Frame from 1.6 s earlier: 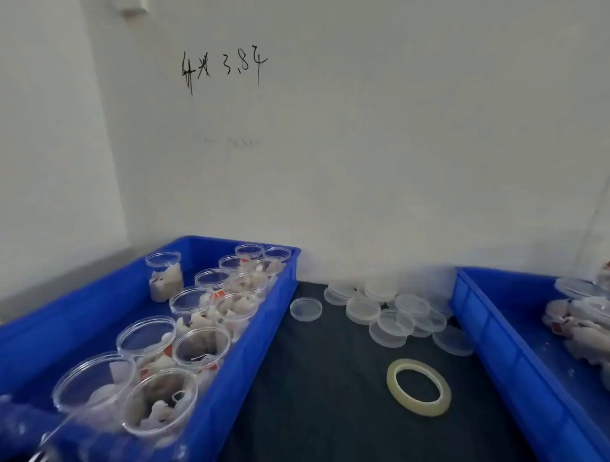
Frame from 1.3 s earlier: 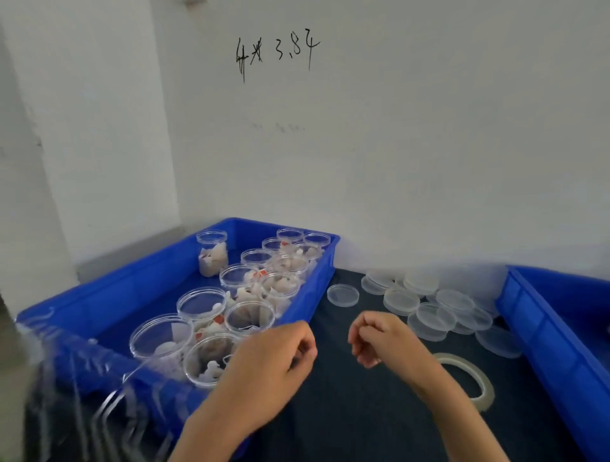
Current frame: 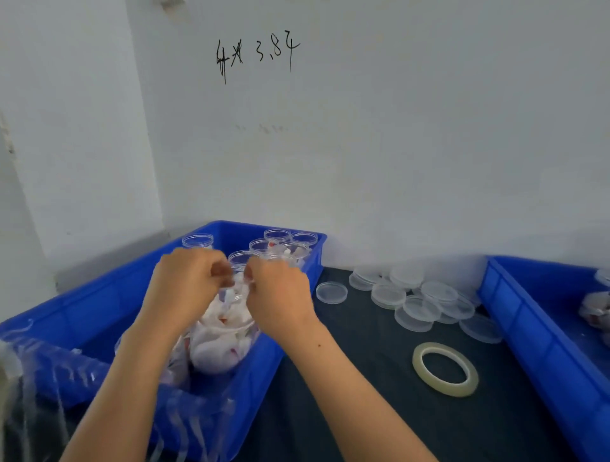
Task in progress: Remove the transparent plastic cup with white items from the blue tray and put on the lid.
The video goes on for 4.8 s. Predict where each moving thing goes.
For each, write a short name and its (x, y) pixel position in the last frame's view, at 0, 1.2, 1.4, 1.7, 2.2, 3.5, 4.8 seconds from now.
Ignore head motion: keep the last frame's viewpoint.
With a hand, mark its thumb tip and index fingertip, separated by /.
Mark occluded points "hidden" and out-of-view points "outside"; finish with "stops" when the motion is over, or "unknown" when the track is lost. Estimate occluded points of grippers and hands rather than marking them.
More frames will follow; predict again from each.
clear plastic cup with white sachets: (225, 326) (384, 334) (387, 328) (368, 316) (368, 315) (390, 333) (383, 323)
round translucent plastic lid: (421, 308) (421, 308) (421, 308) (421, 308) (412, 305) (421, 317) (416, 322)
left hand: (229, 280)/(232, 279) (402, 358)/(374, 309) (397, 356)/(375, 314) (385, 346)/(355, 307) (385, 340)/(358, 301) (397, 358)/(360, 293) (385, 315)/(353, 285)
right hand: (257, 278)/(250, 270) (412, 298)/(405, 300) (420, 303)/(409, 303) (403, 317)/(427, 300) (400, 316)/(412, 302) (428, 301)/(417, 293) (413, 301)/(407, 289)

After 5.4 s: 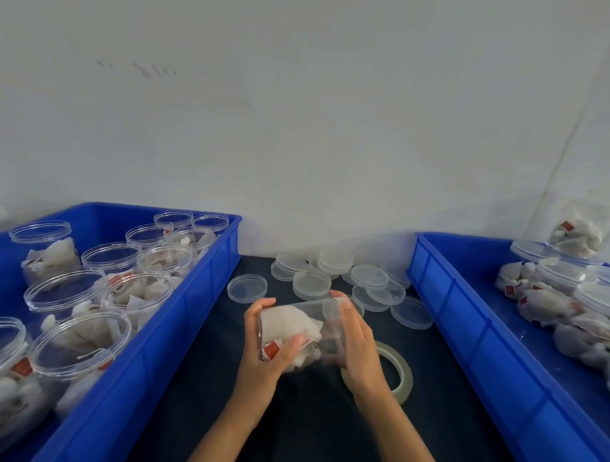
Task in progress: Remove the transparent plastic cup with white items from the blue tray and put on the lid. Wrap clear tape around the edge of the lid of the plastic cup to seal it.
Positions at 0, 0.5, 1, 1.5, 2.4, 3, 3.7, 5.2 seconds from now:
round translucent plastic lid: (338, 331) (343, 332) (344, 314) (304, 301) (289, 304) stops
roll of clear tape: (377, 373) (377, 373) (377, 373) (377, 373) (346, 352) (343, 360) (363, 355) hidden
left hand: (304, 338)/(280, 300) (298, 336)/(280, 305) (317, 367)/(293, 311) (313, 371)/(281, 329) (331, 368)/(332, 350) (322, 378)/(325, 370) (337, 376)/(334, 366) (287, 330)/(283, 332)
right hand: (335, 302)/(324, 287) (347, 300)/(318, 301) (338, 295)/(332, 279) (340, 343)/(344, 327) (335, 381)/(328, 352) (327, 394)/(322, 363) (329, 380)/(345, 337) (320, 311)/(317, 319)

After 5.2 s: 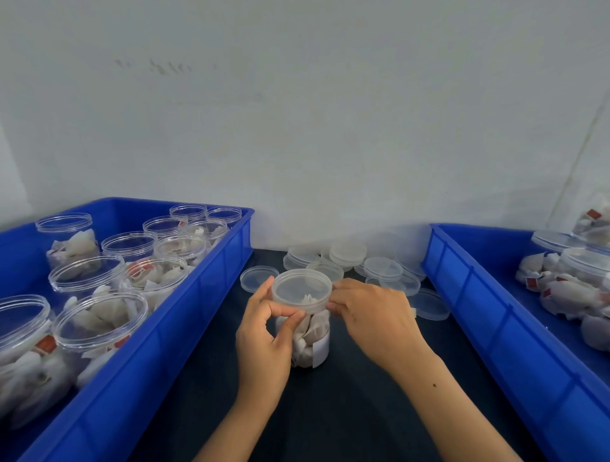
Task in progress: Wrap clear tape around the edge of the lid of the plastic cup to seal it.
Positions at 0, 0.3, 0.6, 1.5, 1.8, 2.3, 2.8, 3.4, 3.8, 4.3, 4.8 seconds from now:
clear plastic cup with white sachets: (305, 326) (304, 327) (303, 326) (309, 355) (312, 355) (316, 331) (307, 343) (313, 353) (316, 336) (302, 347) (310, 354)
round translucent plastic lid: (301, 288) (301, 288) (301, 289) (321, 304) (324, 305) (328, 304) (324, 301) (333, 306) (329, 302) (318, 299) (329, 307)
roll of clear tape: hidden hidden hidden (364, 313) (362, 320) (359, 333) (367, 323) (362, 328) (358, 331) (353, 335) (370, 328)
left hand: (300, 313)/(295, 314) (298, 313)/(292, 316) (306, 311)/(265, 283) (333, 327)/(305, 295) (329, 326)/(311, 295) (362, 336)/(310, 281) (340, 341)/(304, 283) (341, 353)/(311, 294) (353, 333)/(311, 274) (339, 322)/(303, 289) (335, 328)/(310, 293)
right hand: (332, 295)/(330, 304) (333, 299)/(328, 307) (334, 298)/(331, 310) (360, 314)/(353, 284) (358, 312)/(344, 281) (353, 327)/(341, 293) (360, 317)/(357, 287) (361, 317)/(351, 290) (351, 323)/(346, 290) (348, 327)/(350, 305) (360, 320)/(347, 289)

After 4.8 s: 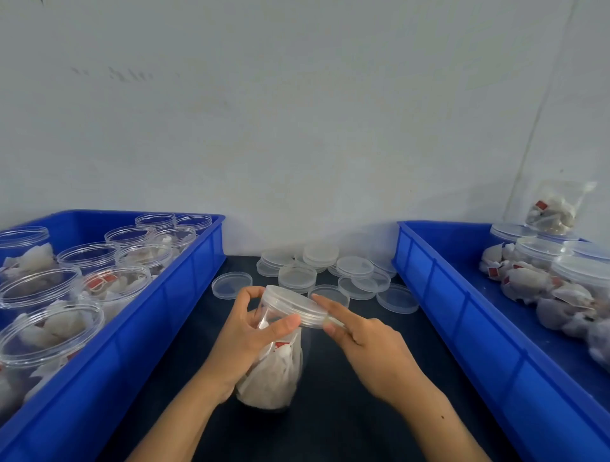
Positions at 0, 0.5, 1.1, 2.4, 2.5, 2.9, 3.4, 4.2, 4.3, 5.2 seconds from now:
clear plastic cup with white sachets: (277, 353) (285, 351) (273, 349) (285, 342) (283, 342) (278, 341) (279, 354) (281, 355) (282, 354) (275, 352)
round translucent plastic lid: (295, 305) (296, 300) (283, 298) (286, 299) (281, 302) (274, 300) (280, 304) (293, 303) (294, 303) (285, 301)
roll of clear tape: (336, 323) (332, 322) (324, 326) (335, 325) (339, 329) (346, 322) (339, 322) (339, 324) (339, 324) (355, 311)
left hand: (299, 324)/(277, 292) (303, 307)/(277, 274) (304, 323)/(272, 290) (307, 326)/(278, 278) (313, 336)/(273, 280) (296, 333)/(267, 284) (291, 334)/(282, 293) (283, 309)/(285, 282) (287, 312)/(289, 284) (300, 329)/(289, 297)
right hand: (325, 315)/(313, 286) (319, 314)/(315, 282) (318, 318)/(336, 345) (307, 319)/(332, 347) (302, 327)/(326, 349) (303, 334)/(331, 350) (318, 320)/(339, 320) (317, 315)/(320, 309) (317, 315)/(321, 310) (329, 311)/(357, 337)

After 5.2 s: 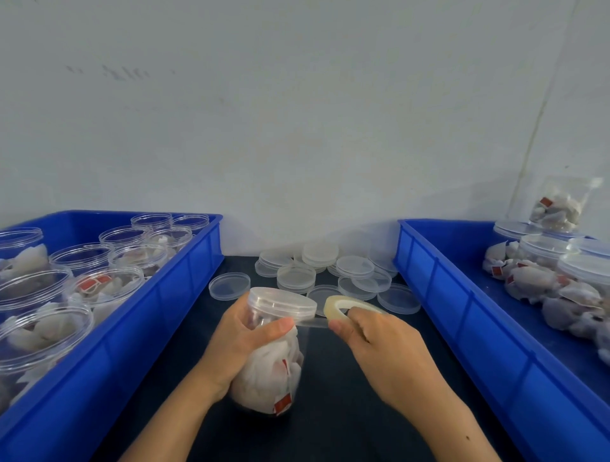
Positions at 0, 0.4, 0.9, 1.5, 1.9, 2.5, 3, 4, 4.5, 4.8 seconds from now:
clear plastic cup with white sachets: (272, 355) (271, 359) (276, 352) (267, 352) (268, 351) (273, 353) (280, 332) (305, 321) (293, 329) (288, 339)
round translucent plastic lid: (282, 302) (283, 309) (294, 305) (277, 300) (280, 303) (282, 307) (290, 310) (312, 301) (299, 301) (290, 296)
roll of clear tape: (355, 312) (352, 312) (346, 317) (326, 320) (344, 318) (330, 326) (334, 320) (363, 294) (342, 327) (340, 348)
left hand: (297, 332)/(286, 298) (289, 349)/(277, 291) (292, 313)/(276, 274) (308, 325)/(269, 291) (306, 337)/(268, 282) (320, 341)/(266, 287) (328, 345)/(277, 280) (353, 344)/(299, 264) (336, 338)/(286, 272) (326, 327)/(279, 273)
right hand: (327, 312)/(356, 339) (321, 313)/(336, 322) (321, 315)/(341, 344) (319, 318)/(335, 343) (320, 319)/(335, 336) (315, 326)/(322, 352) (325, 332)/(338, 354) (357, 297)/(362, 324) (325, 328)/(330, 338) (337, 300)/(316, 276)

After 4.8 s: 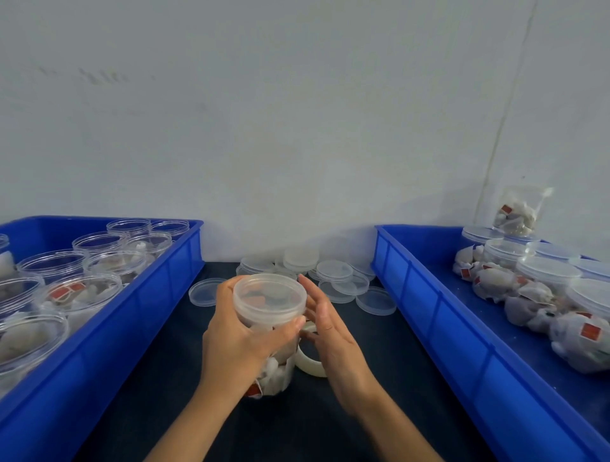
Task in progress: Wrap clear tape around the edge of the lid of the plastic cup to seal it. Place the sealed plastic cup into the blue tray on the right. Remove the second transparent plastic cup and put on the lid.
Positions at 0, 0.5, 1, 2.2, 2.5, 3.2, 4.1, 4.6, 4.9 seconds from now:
clear plastic cup with white sachets: (269, 338) (295, 330) (360, 230) (408, 248) (408, 247) (404, 240) stops
round translucent plastic lid: (270, 296) (293, 288) (355, 189) (406, 229) stops
clear plastic cup with white sachets: (26, 360) (26, 360) (26, 360) (26, 360) (26, 360) (26, 360) outside outside (71, 241)
left hand: (305, 327)/(260, 277) (332, 324)/(282, 277) (361, 207)/(339, 194) (402, 243)/(390, 223) (397, 242)/(391, 230) (218, 283)/(228, 279) (21, 397)/(35, 339) (29, 321)/outside (121, 241)/(54, 186)
right hand: (316, 301)/(296, 279) (317, 295)/(307, 268) (346, 191)/(363, 187) (396, 236)/(418, 229) (394, 233)/(434, 229) (251, 253)/(245, 226) (7, 378)/(42, 359) outside/(17, 282) (93, 240)/(124, 187)

